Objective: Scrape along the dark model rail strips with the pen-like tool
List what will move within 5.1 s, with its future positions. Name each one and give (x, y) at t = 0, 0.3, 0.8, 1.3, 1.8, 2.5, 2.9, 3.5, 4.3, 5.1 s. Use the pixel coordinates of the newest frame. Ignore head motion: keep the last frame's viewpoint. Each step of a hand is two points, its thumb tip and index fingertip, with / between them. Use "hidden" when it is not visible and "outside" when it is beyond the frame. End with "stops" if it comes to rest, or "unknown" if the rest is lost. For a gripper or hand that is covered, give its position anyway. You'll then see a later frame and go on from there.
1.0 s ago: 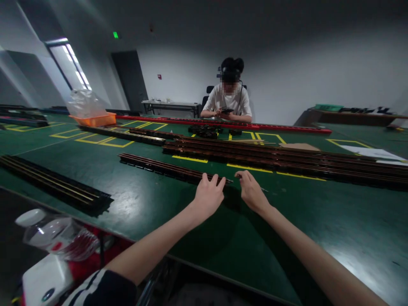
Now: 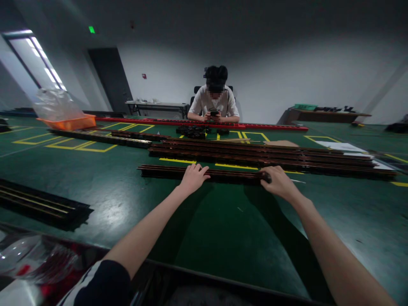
bundle of dark model rail strips: (204, 174) (223, 178) (238, 176) (247, 176) (246, 176) (253, 176) (256, 177) stops
pen-like scraping tool: (284, 178) (260, 177) (281, 179) (290, 183) (270, 176) (230, 164) (217, 173) (218, 166) (213, 170) (215, 169)
left hand: (210, 176)/(208, 168) (225, 179)/(222, 171) (216, 174)/(216, 167) (208, 171)/(202, 166) (188, 161)/(189, 160) (192, 164)/(196, 165) (191, 165)/(195, 161) (195, 177)/(198, 166) (192, 164)/(197, 167) (191, 164)/(197, 167)
right hand: (260, 180)/(259, 175) (233, 181)/(235, 178) (255, 177)/(254, 175) (264, 178)/(262, 175) (262, 165)/(255, 165) (214, 160)/(217, 162) (206, 170)/(205, 171) (204, 164)/(207, 165) (201, 169)/(203, 170) (204, 168)/(205, 169)

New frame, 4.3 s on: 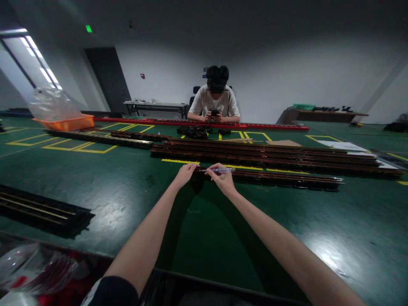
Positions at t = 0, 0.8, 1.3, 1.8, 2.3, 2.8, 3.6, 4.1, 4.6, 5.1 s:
pen-like scraping tool: (218, 171) (220, 169) (224, 169) (225, 169) (227, 168) (226, 168) (233, 168) (233, 168) (233, 168) (236, 167)
left hand: (195, 165)/(200, 167) (195, 165)/(200, 168) (195, 165)/(201, 168) (195, 164)/(200, 167) (194, 165)/(200, 168) (199, 174)/(202, 167) (206, 175)/(203, 168) (205, 173)/(202, 167) (202, 172)/(202, 166) (202, 172)/(203, 166)
right hand: (206, 170)/(208, 171) (209, 169)/(210, 170) (210, 168)/(212, 170) (212, 168)/(213, 170) (213, 168)/(214, 170) (214, 168)/(215, 171) (218, 168)/(220, 170) (220, 168)/(221, 170) stops

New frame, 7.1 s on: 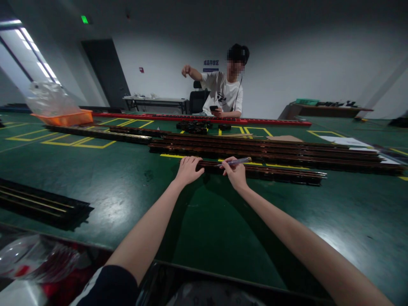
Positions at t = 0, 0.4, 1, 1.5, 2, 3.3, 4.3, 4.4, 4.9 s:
bundle of dark model rail strips: (251, 172) (250, 172) (250, 172) (248, 172) (244, 171) (238, 169) stops

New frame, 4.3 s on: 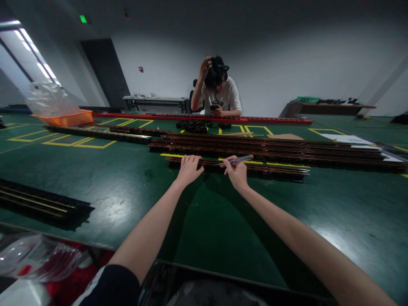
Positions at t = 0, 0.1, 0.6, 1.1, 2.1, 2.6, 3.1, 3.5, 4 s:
bundle of dark model rail strips: (235, 168) (235, 168) (235, 169) (235, 169) (233, 168) (228, 167) stops
left hand: (202, 166)/(202, 159) (202, 166)/(202, 159) (202, 165)/(202, 160) (202, 165)/(202, 160) (200, 165)/(204, 159) (196, 165)/(204, 159) (192, 166)/(203, 159) (193, 166)/(203, 160) (203, 167)/(202, 160)

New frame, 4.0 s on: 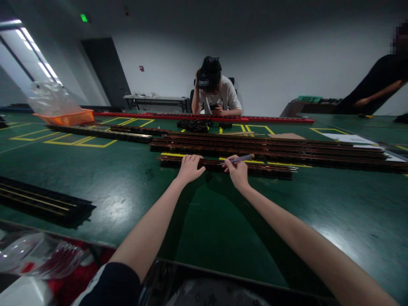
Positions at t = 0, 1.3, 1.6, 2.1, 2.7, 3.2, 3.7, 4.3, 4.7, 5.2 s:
bundle of dark model rail strips: (225, 167) (224, 166) (223, 166) (222, 167) (222, 166) (218, 166) (214, 166) stops
left hand: (203, 166)/(203, 159) (204, 165)/(201, 159) (203, 165)/(201, 159) (203, 165)/(203, 159) (203, 165)/(204, 159) (199, 164)/(204, 158) (195, 165)/(204, 158) (195, 165)/(204, 158) (195, 165)/(204, 158) (199, 165)/(204, 158)

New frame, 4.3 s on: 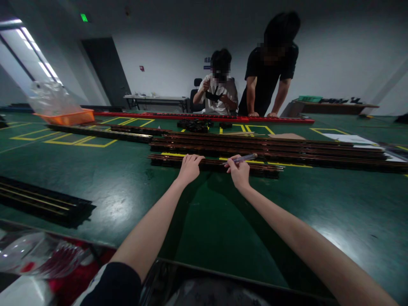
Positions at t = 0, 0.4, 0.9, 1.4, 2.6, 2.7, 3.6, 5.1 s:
bundle of dark model rail strips: (214, 165) (215, 165) (212, 165) (212, 165) (208, 164) (208, 164) (201, 163) (201, 164)
left hand: (195, 165)/(204, 158) (195, 165)/(204, 158) (199, 165)/(204, 158) (205, 166)/(203, 159) (202, 165)/(203, 158) (202, 165)/(203, 158) (194, 165)/(204, 158) (206, 166)/(203, 159)

